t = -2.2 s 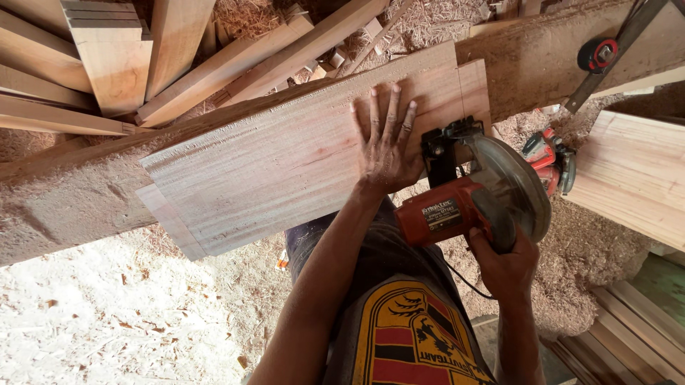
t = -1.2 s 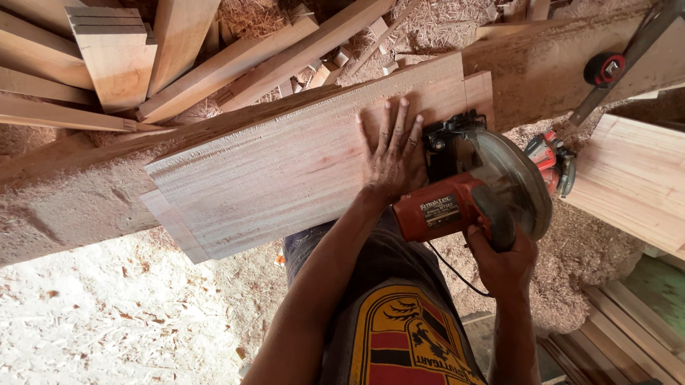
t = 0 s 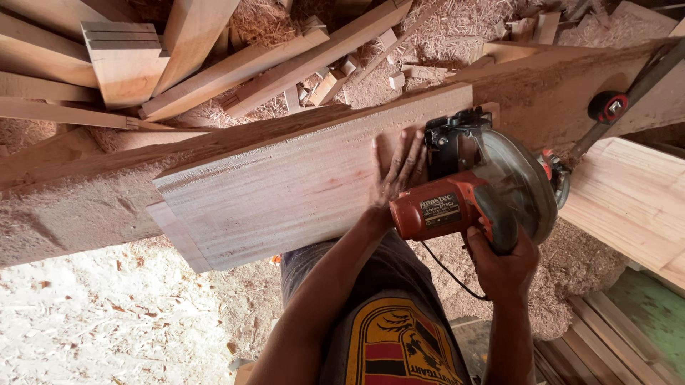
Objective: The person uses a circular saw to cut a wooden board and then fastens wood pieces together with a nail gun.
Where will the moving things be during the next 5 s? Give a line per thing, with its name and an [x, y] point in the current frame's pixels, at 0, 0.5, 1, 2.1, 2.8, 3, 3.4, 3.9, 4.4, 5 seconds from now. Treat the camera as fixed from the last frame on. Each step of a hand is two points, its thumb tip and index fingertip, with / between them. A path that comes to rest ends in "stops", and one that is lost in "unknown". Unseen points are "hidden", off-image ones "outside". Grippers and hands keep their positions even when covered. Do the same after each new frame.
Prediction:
red circular saw: [482, 189] [479, 173] [482, 158] [528, 287] [547, 289] [538, 286] [533, 276] [519, 266] [528, 278] [523, 254]
wide wooden board with tenons: [321, 180] [320, 185] [323, 191] [375, 216] [340, 160] [325, 165] [357, 195] [243, 174] [161, 305] [159, 272]
left hand: [409, 184]/[427, 144] [438, 188]/[428, 148] [441, 200]/[461, 185] [503, 199]/[495, 163] [336, 135]/[293, 108] [326, 149]/[273, 109] [338, 204]/[284, 217] [8, 210]/[47, 134] [162, 241]/[178, 231] [141, 252]/[139, 237]
right hand: [474, 231]/[485, 221] [471, 216]/[483, 206] [470, 200]/[481, 192] [513, 303]/[535, 292] [523, 306]/[540, 293] [512, 306]/[534, 289] [508, 292]/[527, 284] [497, 284]/[514, 278] [502, 296]/[525, 274] [503, 278]/[520, 241]

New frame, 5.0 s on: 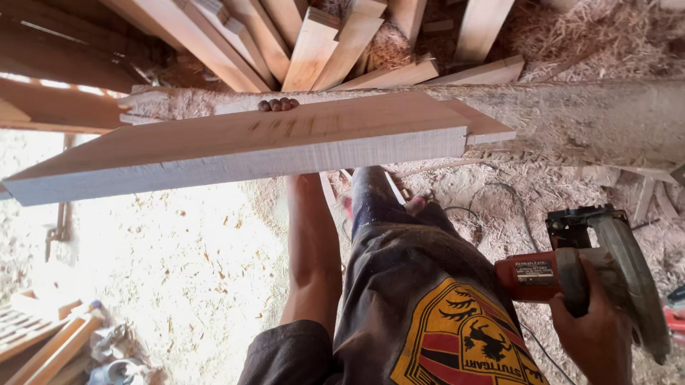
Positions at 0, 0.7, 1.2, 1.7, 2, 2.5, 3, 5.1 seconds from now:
red circular saw: [589, 273] [572, 260] [582, 263] [579, 250] [559, 242] [553, 238] [569, 257] hidden
wide wooden board with tenons: [262, 144] [235, 203] [272, 175] [320, 132] [327, 129] [315, 143] [326, 148] [349, 135]
left hand: [260, 126]/[265, 110] [260, 180]/[267, 169] [282, 183]/[264, 175] [300, 160]/[321, 143] [307, 151]/[332, 137] [302, 171]/[325, 154] [306, 178]/[331, 175] [192, 80]/[193, 73]
right hand: [559, 296]/[587, 259] [544, 286]/[560, 242] [553, 284]/[577, 245] [559, 260]/[585, 231] [543, 247]/[567, 219] [546, 239]/[570, 212] [555, 244]/[582, 219] [526, 236]/[559, 223]

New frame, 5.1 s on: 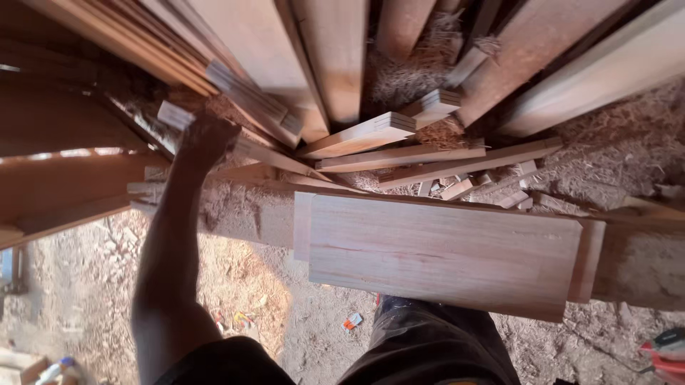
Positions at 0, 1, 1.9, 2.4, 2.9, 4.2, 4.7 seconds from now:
red circular saw: hidden outside outside outside outside [555, 381] [551, 374]
wide wooden board with a knot: [252, 150] [268, 310] [401, 283] [412, 265] [427, 257] [417, 246] [409, 244]
left hand: [234, 135]/[237, 130] outside/[223, 368] [237, 381]/[226, 365] [275, 315]/[259, 275] [304, 302]/[275, 258] [517, 287]/[537, 239] [513, 295]/[535, 237]
right hand: [568, 360]/[599, 350] outside/[578, 377] outside outside outside outside outside

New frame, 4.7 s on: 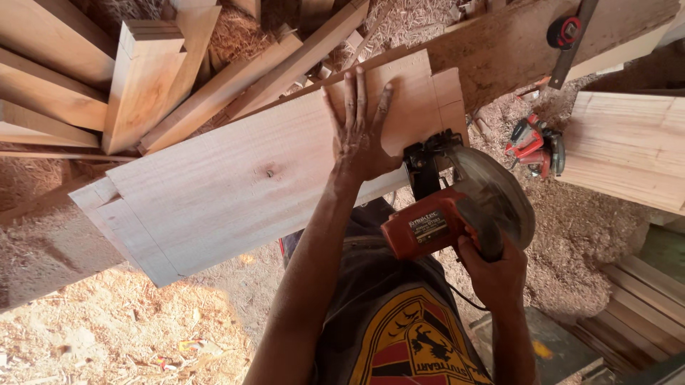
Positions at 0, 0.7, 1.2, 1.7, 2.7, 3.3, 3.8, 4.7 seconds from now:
red circular saw: [463, 203] [461, 200] [461, 195] [459, 188] [452, 169] [449, 149] [447, 141] [437, 117]
left hand: [403, 152]/[390, 82] [406, 151]/[389, 84] [407, 149]/[390, 84] [406, 148]/[391, 85] [404, 157]/[395, 92] [390, 158]/[385, 102] [381, 146]/[389, 107] [414, 167]/[393, 112]
right hand: [464, 239]/[472, 230] [462, 238]/[470, 231] [461, 233]/[469, 230] [460, 229]/[469, 222] [455, 208]/[462, 204] [450, 191]/[460, 184] [449, 182]/[459, 171] [438, 162]/[450, 150]

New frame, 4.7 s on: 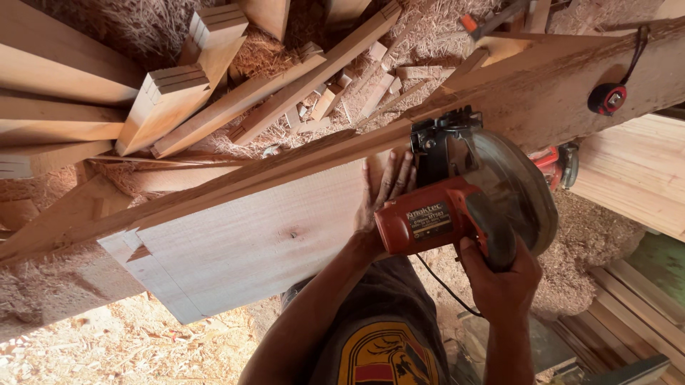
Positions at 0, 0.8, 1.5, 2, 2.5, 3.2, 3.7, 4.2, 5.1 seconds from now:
red circular saw: [471, 192] [529, 246] [540, 303] [556, 287] [567, 294] [557, 294] [496, 259] [485, 233] [483, 224]
wide wooden board with a knot: [291, 227] [300, 237] [322, 224] [334, 233] [289, 254] [331, 208] [317, 231] [303, 222] [301, 212]
left hand: [439, 227]/[424, 168] [404, 191]/[388, 158] [395, 113]/[368, 73] [315, 263]/[361, 236] [259, 298]/[246, 267] [347, 182]/[315, 148] [419, 183]/[401, 148] [425, 195]/[407, 146] [426, 201]/[418, 149]
right hand: [467, 241]/[481, 229] [530, 290]/[551, 273] [523, 321]/[544, 304] [533, 305]/[546, 288] [532, 314]/[546, 293] [533, 318]/[557, 302] [489, 289]/[503, 273] [480, 278]/[489, 263] [476, 271]/[485, 261]

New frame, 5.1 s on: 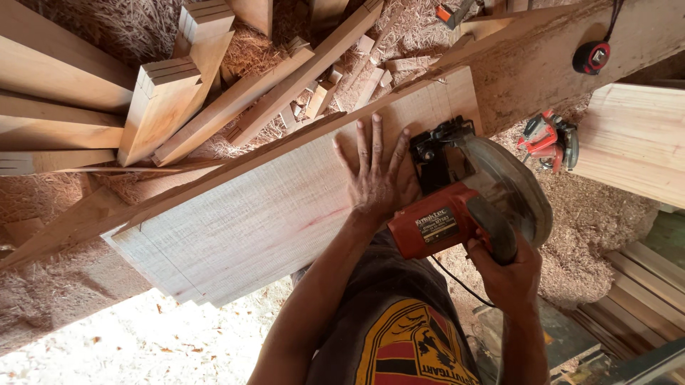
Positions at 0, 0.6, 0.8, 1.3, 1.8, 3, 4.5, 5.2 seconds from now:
red circular saw: [476, 195] [470, 189] [468, 187] [465, 179] [459, 169] [437, 112] [557, 238] [554, 218]
wide wooden board with a knot: [300, 198] [296, 200] [295, 201] [294, 203] [291, 210] [281, 209] [301, 187] [269, 225]
left hand: [420, 180]/[407, 129] [419, 180]/[405, 134] [422, 179]/[403, 135] [400, 167]/[401, 139] [413, 186]/[403, 145] [411, 179]/[395, 149] [309, 146]/[267, 139] [237, 284]/[237, 289]
right hand: [474, 241]/[481, 231] [471, 238]/[480, 227] [470, 237]/[479, 225] [467, 230]/[476, 217] [462, 221]/[473, 205] [438, 161]/[450, 145] [534, 263]/[557, 243] [532, 251]/[556, 227]

